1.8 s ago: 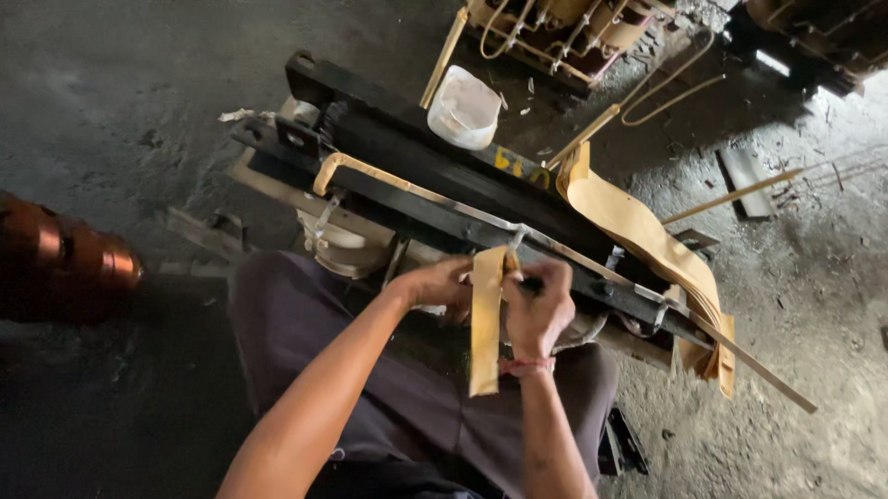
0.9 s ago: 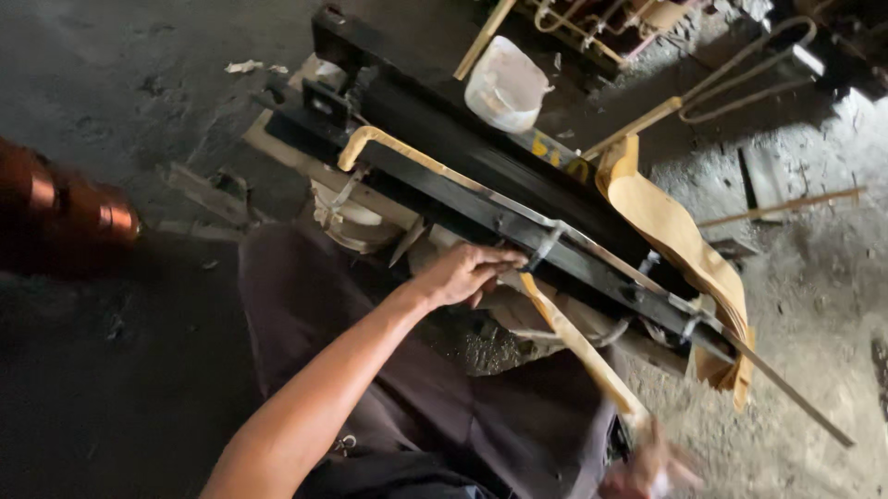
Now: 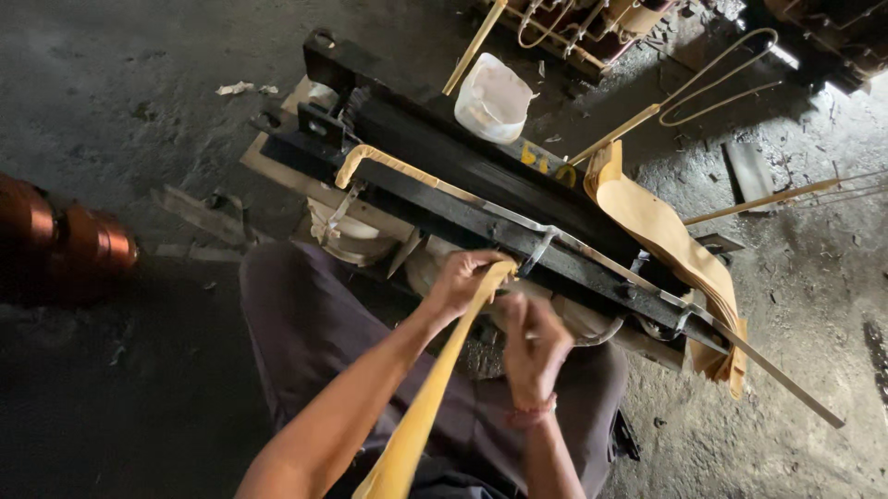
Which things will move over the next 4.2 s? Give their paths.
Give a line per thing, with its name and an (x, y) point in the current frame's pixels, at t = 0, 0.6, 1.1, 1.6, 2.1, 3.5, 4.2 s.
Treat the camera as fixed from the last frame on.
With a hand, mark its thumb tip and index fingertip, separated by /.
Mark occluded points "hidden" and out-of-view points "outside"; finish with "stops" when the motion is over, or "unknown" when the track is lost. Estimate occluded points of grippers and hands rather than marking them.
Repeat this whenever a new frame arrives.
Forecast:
tan insulating paper strip: (441, 367) (453, 242) (499, 220) (544, 305) (515, 328) (482, 330) (444, 328)
left hand: (505, 273)/(514, 266) (510, 288)/(523, 265) (506, 291)/(525, 273) (502, 292)/(529, 285) (511, 284)/(526, 265) (504, 294)/(506, 267) (490, 296)/(507, 278)
right hand: (507, 294)/(512, 290) (534, 287)/(548, 279) (543, 299)/(534, 284) (533, 344)/(558, 317) (508, 353)/(518, 340) (486, 318)/(492, 315) (462, 286)/(475, 280)

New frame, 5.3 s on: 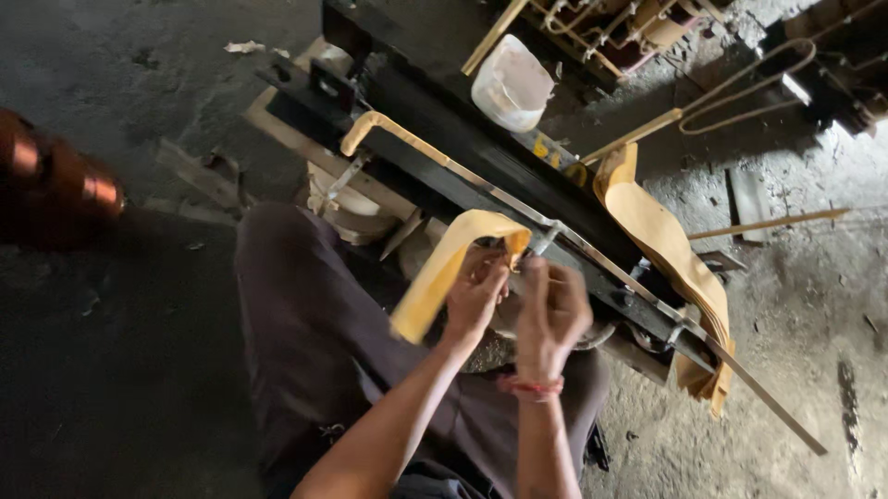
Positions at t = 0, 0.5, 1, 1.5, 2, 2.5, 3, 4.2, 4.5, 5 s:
tan insulating paper strip: (447, 256) (472, 230) (478, 224) (513, 210) (598, 251) (533, 280) (454, 280) (520, 200) (532, 219) (540, 333)
left hand: (508, 269)/(509, 258) (506, 270)/(519, 263) (522, 276)/(526, 275) (510, 267)/(522, 260) (509, 274)/(524, 271) (515, 264)/(524, 257) (509, 267)/(520, 261) (520, 285)/(534, 262) (521, 285)/(534, 274) (517, 288)/(522, 285)
right hand: (524, 261)/(529, 260) (543, 271)/(556, 266) (529, 281)/(557, 268) (556, 297)/(576, 293) (521, 314)/(543, 289) (530, 298)/(534, 305) (503, 278)/(501, 274) (541, 282)/(542, 262) (557, 292)/(555, 275) (540, 345)/(552, 318)

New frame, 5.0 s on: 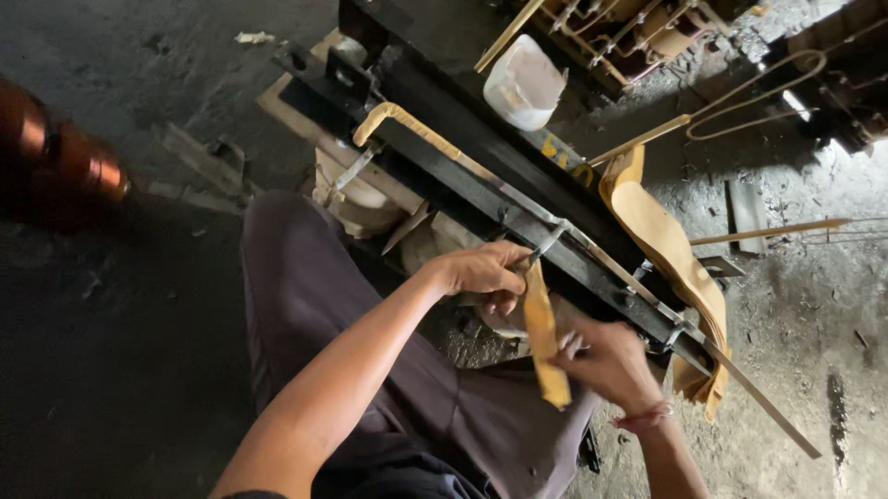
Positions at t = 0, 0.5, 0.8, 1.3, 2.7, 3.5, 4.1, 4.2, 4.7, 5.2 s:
tan insulating paper strip: (542, 333) (562, 301) (537, 298) (478, 198) (545, 320) (525, 225) (510, 198) (500, 194) (560, 218) (572, 253)
left hand: (521, 287)/(526, 284) (524, 268)/(533, 254) (520, 275)/(526, 260) (513, 261)/(508, 251) (523, 266)/(532, 255) (519, 253)/(529, 259) (532, 251)/(536, 257) (534, 249)/(536, 259) (541, 246)/(549, 255) (546, 257)/(529, 262)
right hand: (542, 345)/(555, 319) (559, 310)/(564, 313) (530, 305)/(532, 309) (530, 249)/(565, 251) (555, 271)/(543, 281) (540, 272)/(559, 245) (589, 241)/(608, 240) (560, 239)/(589, 245) (561, 256)/(583, 245) (591, 232)/(612, 228)

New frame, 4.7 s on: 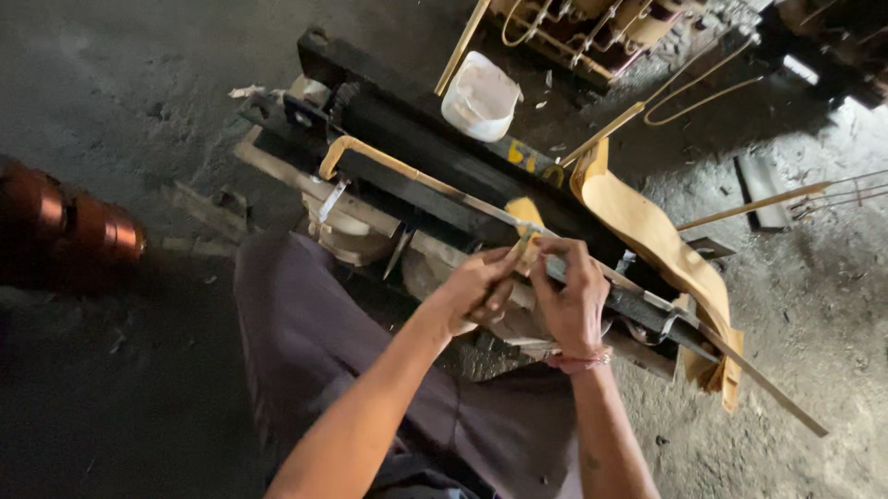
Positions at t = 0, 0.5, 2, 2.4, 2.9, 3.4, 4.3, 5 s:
tan insulating paper strip: (524, 225) (541, 257) (545, 257) (558, 249) (503, 217) (522, 237) (544, 247) (539, 251)
left hand: (513, 254)/(525, 261) (519, 264)/(506, 271) (516, 260)/(530, 254) (528, 258)/(523, 230) (513, 240)/(518, 243) (518, 254)/(525, 233) (528, 241)/(531, 248) (529, 243)/(536, 249)
right hand: (528, 261)/(546, 248) (550, 235)/(572, 227) (546, 279)/(554, 271) (563, 240)/(570, 238) (535, 240)/(544, 252) (547, 257)/(557, 257) (558, 249)/(572, 256) (471, 145)/(482, 131)

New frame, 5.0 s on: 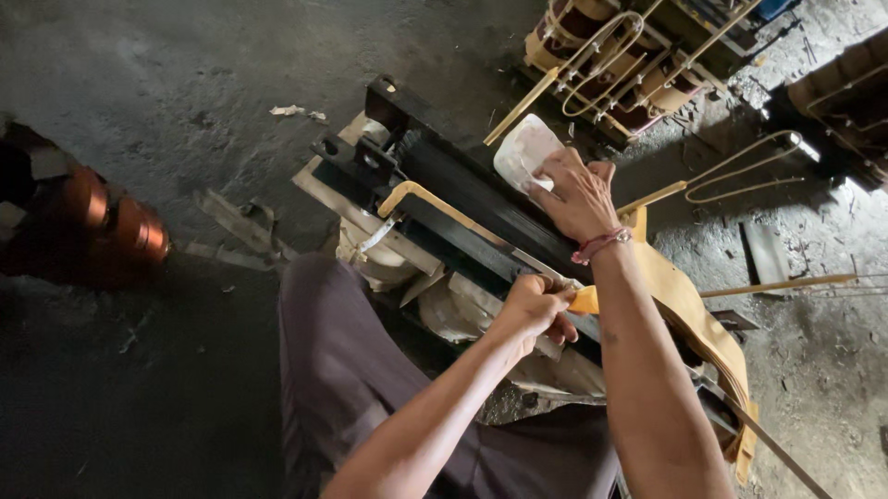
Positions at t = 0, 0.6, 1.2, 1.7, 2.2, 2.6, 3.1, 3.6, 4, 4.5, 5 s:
tan insulating paper strip: (583, 298) (590, 302) (604, 308) (595, 309) (586, 312) (577, 301) (580, 279) (592, 301) (598, 317) (574, 310) (589, 310)
left hand: (574, 290)/(579, 296) (573, 295)/(571, 299) (572, 292)/(571, 298) (571, 292)/(569, 301) (569, 290)/(572, 300) (569, 301)/(577, 312) (571, 292)/(562, 298) (576, 299)/(592, 278) (571, 295)/(588, 281) (563, 277)/(570, 276) (558, 283)/(565, 283)
right hand: (530, 191)/(540, 179) (598, 314)/(623, 290) (592, 326)/(614, 312) (587, 316)/(600, 306) (586, 322)/(584, 304) (576, 297)/(578, 291) (576, 279)/(577, 275) (579, 265)/(582, 273) (607, 310)/(612, 318) stops

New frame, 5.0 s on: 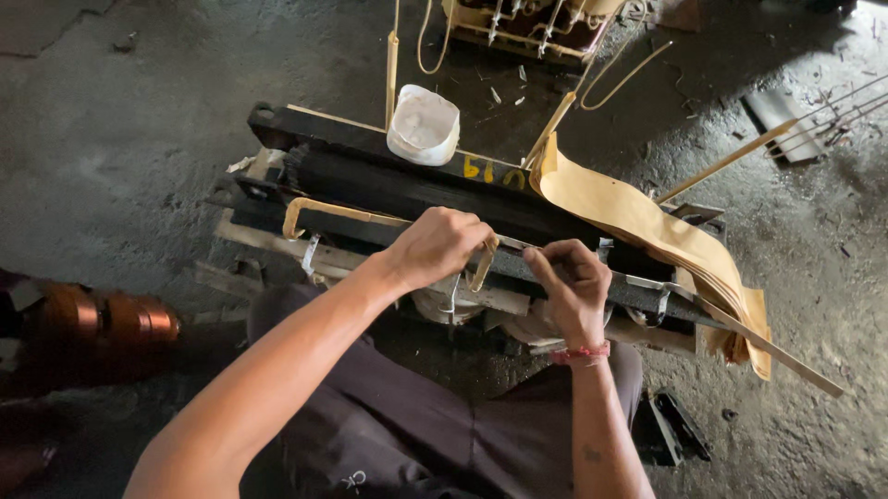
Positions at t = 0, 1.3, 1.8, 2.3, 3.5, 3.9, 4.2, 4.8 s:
tan insulating paper strip: (641, 222) (634, 212) (566, 379) (484, 330) (575, 352) (572, 355) (573, 354) (542, 354)
left hand: (479, 241)/(484, 238) (534, 176)/(520, 176) (338, 278)/(378, 282) (550, 400)/(549, 373) (603, 330)/(615, 316) (631, 304)/(634, 291) (616, 301)/(627, 296) (590, 299)/(615, 297)
right hand: (531, 256)/(542, 255) (555, 403)/(564, 393) (572, 432)/(620, 352) (555, 410)/(550, 352) (621, 300)/(659, 266) (654, 268)/(665, 259) (654, 261)/(666, 252) (631, 246)/(632, 244)

